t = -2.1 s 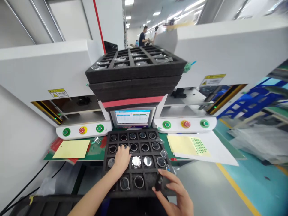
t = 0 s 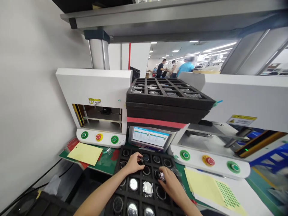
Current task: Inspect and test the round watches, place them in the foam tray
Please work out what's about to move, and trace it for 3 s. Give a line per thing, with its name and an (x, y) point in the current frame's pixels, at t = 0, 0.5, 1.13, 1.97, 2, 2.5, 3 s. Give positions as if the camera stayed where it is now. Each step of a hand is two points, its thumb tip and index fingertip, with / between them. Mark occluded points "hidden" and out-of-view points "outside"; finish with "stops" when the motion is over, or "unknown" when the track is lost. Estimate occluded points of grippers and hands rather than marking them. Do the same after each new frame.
round black watch: (161, 176) (158, 167) stops
round black watch: hidden hidden hidden (109, 115) (108, 116) (126, 128) (158, 159)
left hand: (146, 163)/(145, 159) (141, 165)/(139, 160) (142, 164)/(141, 159) (111, 117)/(109, 115) (111, 116)/(110, 115) (115, 133)/(116, 130) (137, 184)/(142, 174)
right hand: (159, 176)/(157, 171) (152, 166)/(154, 163) (154, 165)/(155, 163) unknown

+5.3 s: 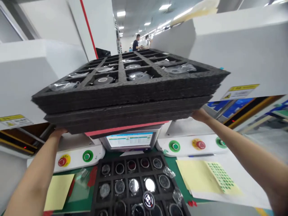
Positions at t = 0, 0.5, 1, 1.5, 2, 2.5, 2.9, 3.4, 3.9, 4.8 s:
round black watch: (139, 211) (139, 211) (139, 211) (139, 211) outside hidden hidden hidden outside outside

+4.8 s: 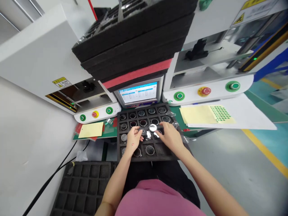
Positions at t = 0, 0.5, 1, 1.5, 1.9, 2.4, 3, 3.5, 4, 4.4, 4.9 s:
round black watch: (153, 128) (149, 132) (151, 150) (153, 157) (153, 156) (140, 136) (141, 140) (143, 141) (150, 140) stops
clear protective film with blue tab: (184, 140) (184, 140) (184, 140) (184, 140) (184, 140) (184, 140) (184, 140) (185, 136) (151, 145) stops
small red tape piece: hidden hidden hidden hidden hidden (139, 173) (131, 164) stops
left hand: (143, 129)/(142, 129) (145, 129)/(148, 132) (156, 152)/(153, 149) (157, 162)/(155, 156) (156, 161)/(155, 154) (141, 138)/(138, 135) (141, 138)/(139, 137) (147, 139)/(144, 140) (147, 138)/(153, 139) (152, 143)/(154, 139) (150, 140)/(154, 140)
right hand: (154, 128)/(158, 127) (147, 132)/(149, 125) (161, 153)/(164, 153) (163, 157)/(167, 164) (163, 156)/(166, 162) (150, 169)/(158, 176) (154, 153)/(160, 153) (186, 133)/(189, 139) (155, 145)/(157, 149) (154, 144)/(155, 149) (154, 144)/(156, 147)

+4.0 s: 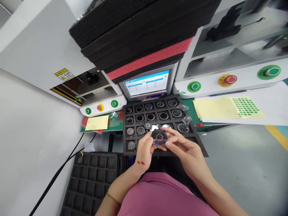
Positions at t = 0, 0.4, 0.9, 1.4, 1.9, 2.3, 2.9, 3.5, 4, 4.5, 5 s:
round black watch: (148, 125) (148, 125) (148, 125) (148, 125) (143, 123) (141, 122) (155, 133) (162, 139) (177, 145) (187, 144) (188, 144)
round black watch: (159, 137) (158, 138) (158, 139) (175, 138) (169, 143) stops
clear protective film: (187, 120) (187, 120) (187, 120) (187, 120) (187, 120) (186, 118) (175, 135) (164, 140) hidden hidden hidden
left hand: (156, 135)/(163, 135) (162, 141)/(163, 135) (160, 137)/(163, 136) (151, 134)/(151, 126) (150, 128)/(148, 121) (144, 124)/(142, 120) (158, 131)/(157, 131) (168, 140)/(163, 135) (174, 149)/(170, 143) (145, 142)/(148, 140) (171, 146)/(173, 145)
right hand: (165, 142)/(167, 146) (164, 142)/(165, 147) (164, 141)/(166, 144) (174, 142)/(173, 143) (171, 147)/(167, 147) (187, 117)/(190, 116) (179, 127)/(179, 131) (166, 133)/(168, 133) (183, 147)/(179, 144) (193, 148)/(185, 145) (188, 143)/(189, 146)

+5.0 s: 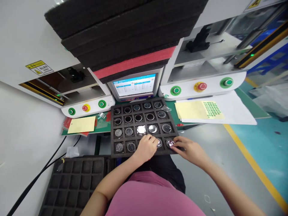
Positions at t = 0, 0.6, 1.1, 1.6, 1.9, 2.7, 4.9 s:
yellow sheet of green dot stickers: (199, 110) (199, 110) (199, 110) (196, 108) (195, 116) (151, 178) (145, 170)
green dot sticker: hidden hidden hidden hidden hidden (160, 179) (169, 149)
left hand: (157, 145)/(158, 145) (113, 137)/(113, 135) (106, 125)/(106, 125) (100, 140)/(99, 138) (123, 140)/(121, 130) (147, 193)/(150, 175) (146, 182)/(151, 170)
right hand: (171, 142)/(172, 145) (166, 118)/(166, 113) (203, 125)/(205, 125) (213, 100)/(215, 101) (210, 120)/(207, 122) (162, 183)/(159, 179) (155, 171)/(152, 171)

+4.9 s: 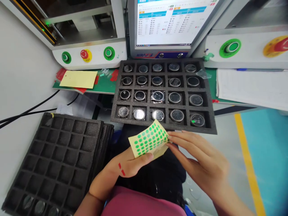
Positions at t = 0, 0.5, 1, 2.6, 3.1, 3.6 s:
yellow sheet of green dot stickers: (149, 141) (147, 141) (148, 152) (133, 137) (135, 139) (112, 131)
green dot sticker: hidden (164, 141) (177, 125) (165, 121) (165, 121) hidden
green dot sticker: hidden hidden hidden hidden (152, 139) (160, 118)
left hand: (160, 153)/(169, 139) (153, 150)/(163, 137) (146, 157)/(155, 145) (138, 151)/(147, 144) unknown
right hand: (171, 143)/(168, 141) (168, 145)/(164, 147) (177, 130)/(176, 133) (154, 137)/(150, 136) (156, 140)/(152, 141) (160, 118)/(161, 121)

